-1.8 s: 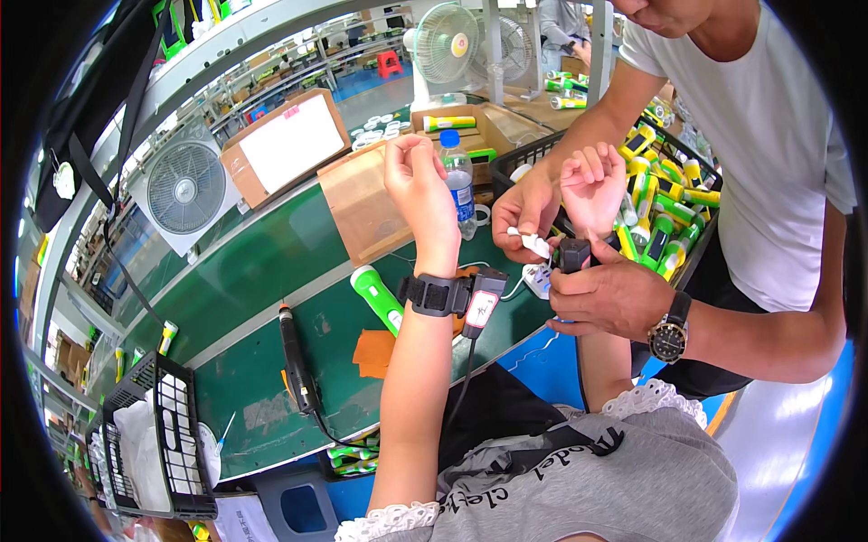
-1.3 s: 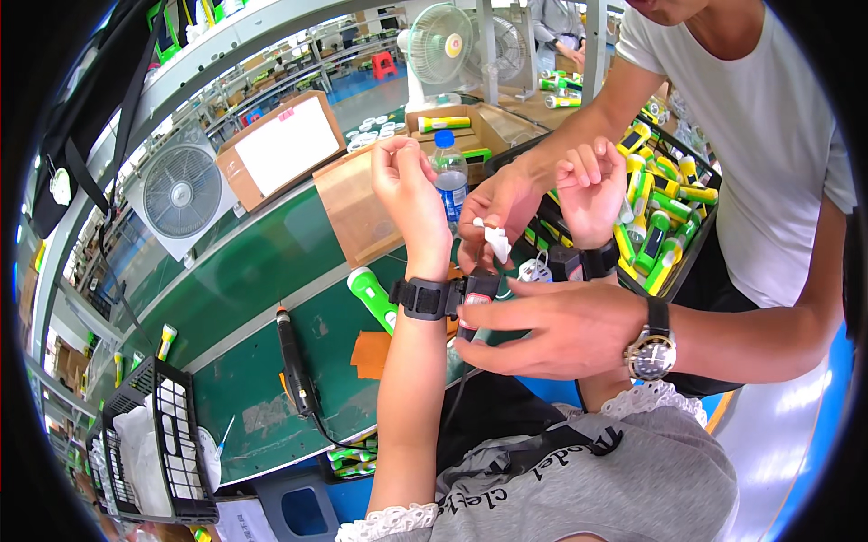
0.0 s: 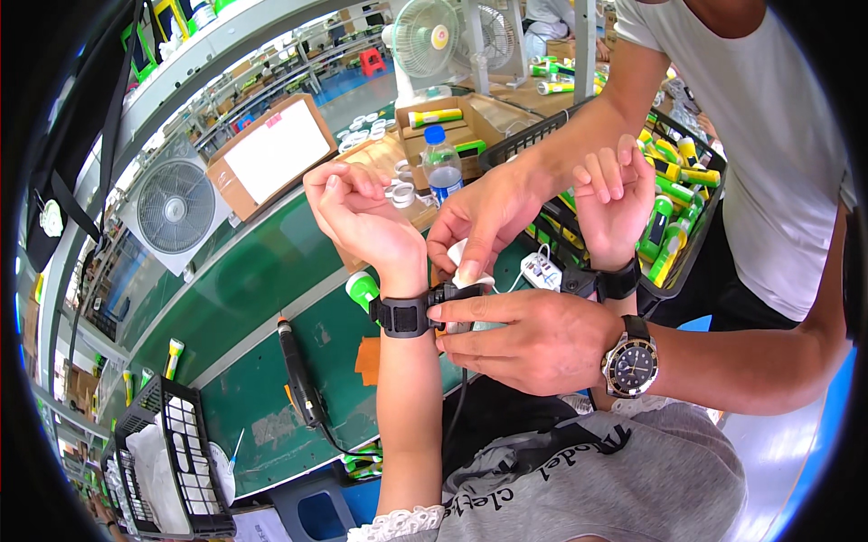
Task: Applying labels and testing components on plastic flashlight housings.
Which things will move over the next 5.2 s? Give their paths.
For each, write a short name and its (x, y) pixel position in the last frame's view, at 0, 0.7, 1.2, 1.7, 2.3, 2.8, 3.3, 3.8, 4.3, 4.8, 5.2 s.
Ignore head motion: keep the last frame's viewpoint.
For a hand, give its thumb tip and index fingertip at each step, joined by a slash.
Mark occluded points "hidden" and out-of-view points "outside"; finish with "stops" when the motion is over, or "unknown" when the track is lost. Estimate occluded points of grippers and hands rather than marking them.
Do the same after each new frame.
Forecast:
green and yellow flashlight: (365, 291) (365, 291) (365, 291) (365, 291) (365, 291) (365, 291) (365, 291) (365, 291) (365, 291) (365, 291) (349, 305)
left hand: (331, 177)/(347, 172) (332, 179)/(350, 172) (328, 180)/(347, 174) (320, 179)/(338, 171) (322, 176)/(341, 168) (254, 310)/(277, 273) (419, 240)/(417, 224) (514, 341)/(494, 292) (516, 324)/(498, 304) (405, 309)/(400, 297) (377, 293)/(380, 296)
right hand: (500, 355)/(481, 340) (496, 359)/(480, 342) (499, 364)/(477, 345) (500, 368)/(471, 343) (589, 223)/(571, 226) (420, 366)/(418, 317) (414, 386)/(408, 353) (508, 173)/(493, 168) (426, 211)/(427, 201) (394, 298)/(397, 290) (390, 322)/(383, 282)

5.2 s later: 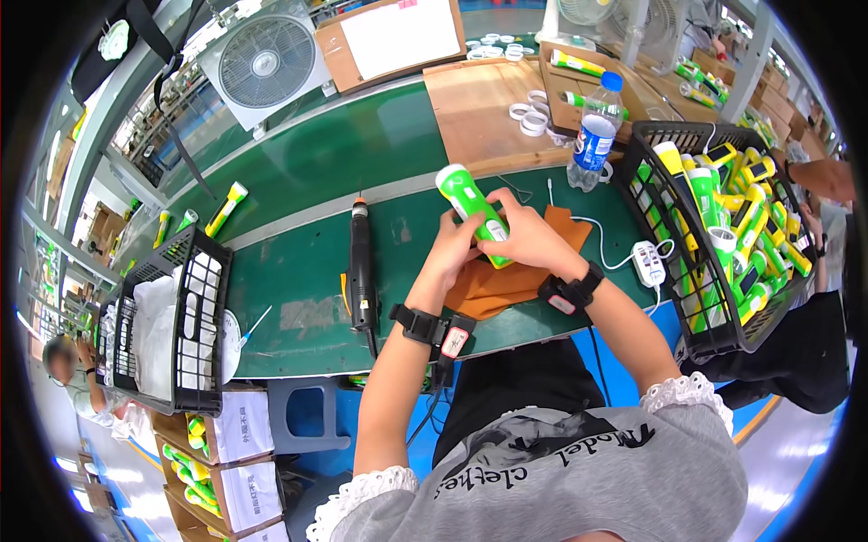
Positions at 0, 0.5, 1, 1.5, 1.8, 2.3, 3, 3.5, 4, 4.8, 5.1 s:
green and yellow flashlight: (476, 214) (461, 199) (459, 206) (435, 203) (435, 203) (464, 197) (488, 171) (478, 159) (455, 151) (461, 122) (470, 130)
white charging cable: (597, 226) (597, 226) (597, 226) (597, 226) (597, 226) (558, 171) (536, 195) (580, 227) (590, 229) (580, 210) (581, 212)
left hand: (479, 212)/(475, 215) (464, 199)/(477, 205) (468, 202)/(480, 206) (443, 186)/(468, 196) (442, 185)/(460, 187) (469, 196)/(481, 203) (503, 220)/(458, 181) (489, 224)/(441, 173) (499, 211)/(448, 164) (499, 214)/(460, 172) (501, 214)/(465, 175)
right hand: (484, 247)/(489, 203) (483, 277)/(480, 229) (488, 288)/(483, 236) (503, 313)/(505, 304) (515, 315)/(512, 278) (537, 178)/(546, 170) (510, 190)/(505, 182) (494, 198)/(492, 188) (509, 188)/(503, 179) (496, 193)/(477, 163) (508, 184)/(488, 162)

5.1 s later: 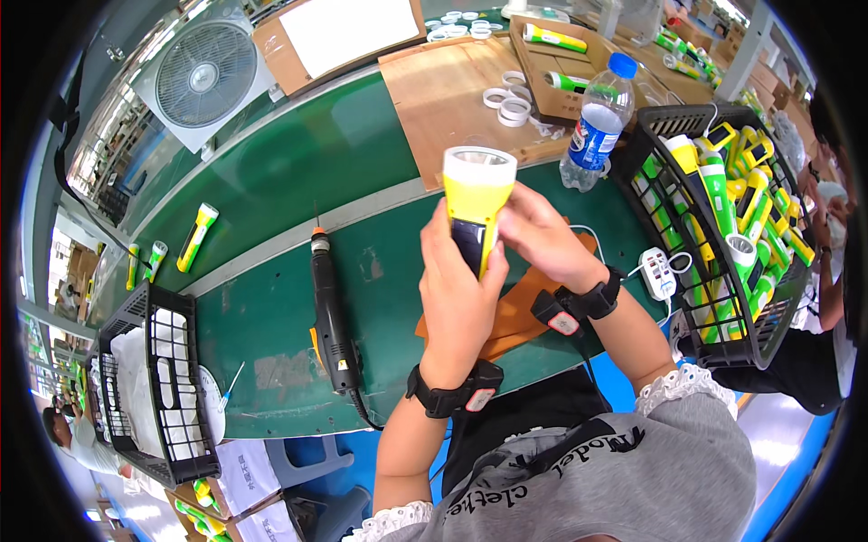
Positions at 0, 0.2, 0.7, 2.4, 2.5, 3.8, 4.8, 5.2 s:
green and yellow flashlight: (475, 224) (446, 230) (274, 397) (379, 317) (379, 317) (378, 314) (378, 308) (380, 305)
black electric screwdriver: (331, 314) (331, 314) (336, 317) (376, 206) (377, 208) (271, 267) (303, 320) (282, 248)
white charging cable: (591, 233) (584, 232) (562, 221) stops
left hand: (494, 245)/(445, 200) (463, 246)/(411, 206) (273, 393)/(261, 374) (394, 335)/(360, 306) unknown
right hand: (502, 209)/(471, 176) (492, 185)/(452, 168) (350, 296)/(311, 325) (546, 165)/(315, 175) (545, 166)/(314, 176) (275, 311)/(262, 240) (329, 374)/(252, 282) (274, 273)/(268, 227)

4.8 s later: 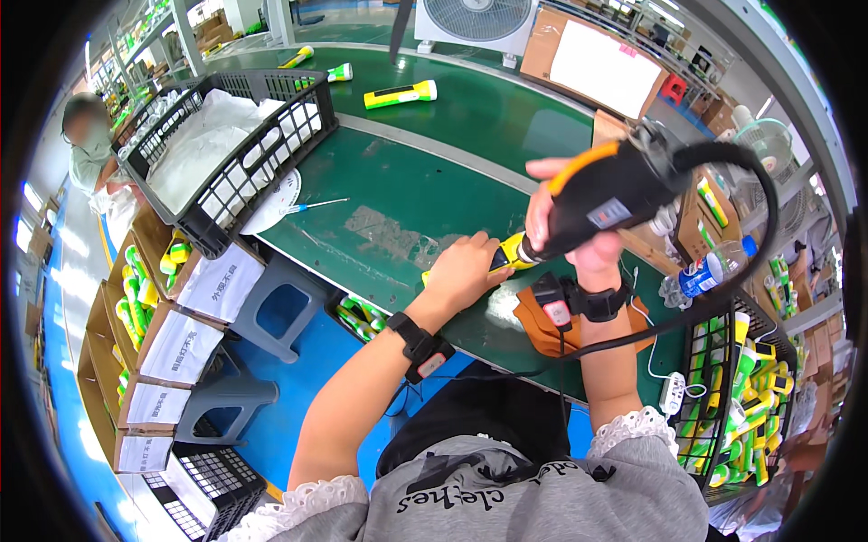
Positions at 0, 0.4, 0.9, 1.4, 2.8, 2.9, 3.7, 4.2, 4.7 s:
green and yellow flashlight: (499, 257) (504, 257) (504, 258) (501, 255) (458, 264) (478, 272) (570, 301) (582, 308) (592, 325)
black electric screwdriver: (608, 198) (606, 161) (613, 169) (604, 174) (502, 231) (514, 243) stops
left hand: (507, 276)/(494, 249) (507, 280)/(497, 246) (508, 273)/(498, 245) (506, 273)/(497, 244) (489, 275)/(463, 221) (504, 278)/(484, 228) (572, 266)/(582, 275) (592, 276)/(590, 279) (603, 297)/(607, 306)
right hand: (613, 231)/(529, 152) (584, 164)/(576, 141) (589, 187)/(562, 133) (538, 205)/(544, 163) (514, 227)/(483, 208) (572, 212)/(553, 189) (626, 261)/(625, 260) (637, 315)/(628, 307) (641, 342)/(634, 324)

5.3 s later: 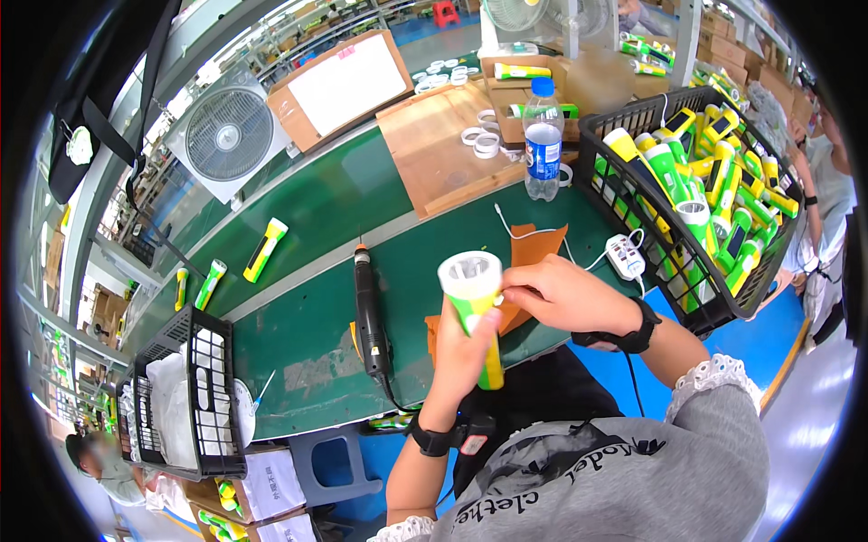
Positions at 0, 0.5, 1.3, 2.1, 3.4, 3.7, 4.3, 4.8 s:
green and yellow flashlight: (477, 314) (462, 340) (454, 349) (460, 347) (463, 319) (461, 306) (718, 202) hidden
green and yellow flashlight: (264, 249) (264, 249) (264, 249) (264, 249) (264, 249) (264, 249) (264, 249) (294, 243)
left hand: (489, 310)/(478, 289) (459, 297)/(475, 310) (439, 301)/(463, 308) (445, 310)/(464, 306) (420, 304)/(449, 280) (422, 299)/(445, 284) (297, 244)/(286, 224) (307, 247)/(286, 229)
right hand: (513, 293)/(500, 292) (499, 312)/(504, 305) (482, 317)/(484, 313) (479, 321)/(481, 322) (492, 368)/(512, 343) (494, 335)/(523, 300) (726, 232)/(746, 213) (763, 278)/(752, 276)

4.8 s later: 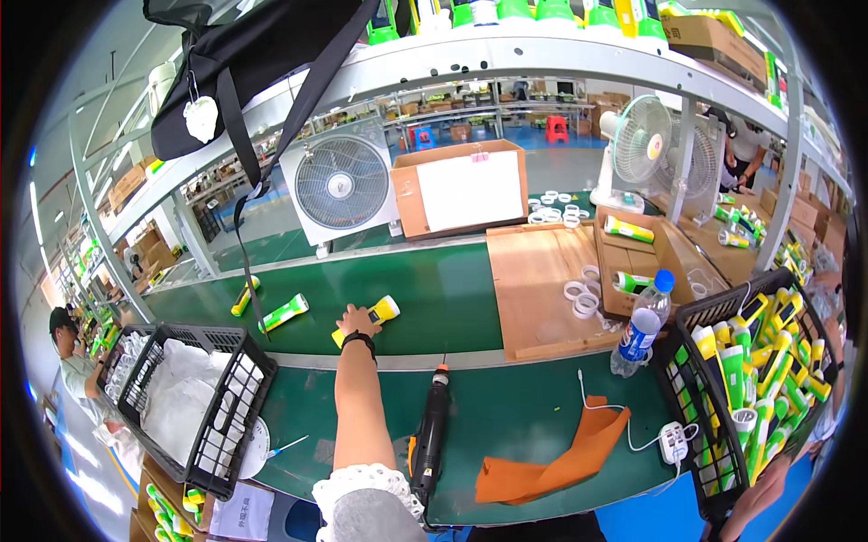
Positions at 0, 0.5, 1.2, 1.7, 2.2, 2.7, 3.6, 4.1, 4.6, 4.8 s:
green and yellow flashlight: (366, 320) (501, 369) (547, 460) (547, 457) (577, 487) outside (548, 476) (540, 469) (546, 474) (542, 468)
white charging cable: (620, 408) (620, 408) (620, 408) (620, 408) (620, 408) (620, 408) (620, 408) (620, 408) (620, 408) (588, 395)
thin metal wire tool: hidden (569, 434) (542, 476) (544, 473) hidden hidden hidden outside hidden hidden
left hand: (377, 328)/(362, 302) (475, 328)/(507, 335) (540, 420)/(544, 421) (544, 425)/(545, 423) (584, 491)/(565, 462) outside/(565, 529) (531, 434)/(544, 441) (535, 429)/(539, 426) (551, 441)/(548, 434) (539, 429)/(545, 426)
right hand: (778, 464)/(771, 461) (550, 461)/(560, 412) (535, 501)/(553, 466) (532, 500)/(557, 464) (569, 482)/(578, 448) outside/(566, 530) (535, 530)/(550, 486) outside (580, 448)/(588, 443) (581, 373)/(584, 365)

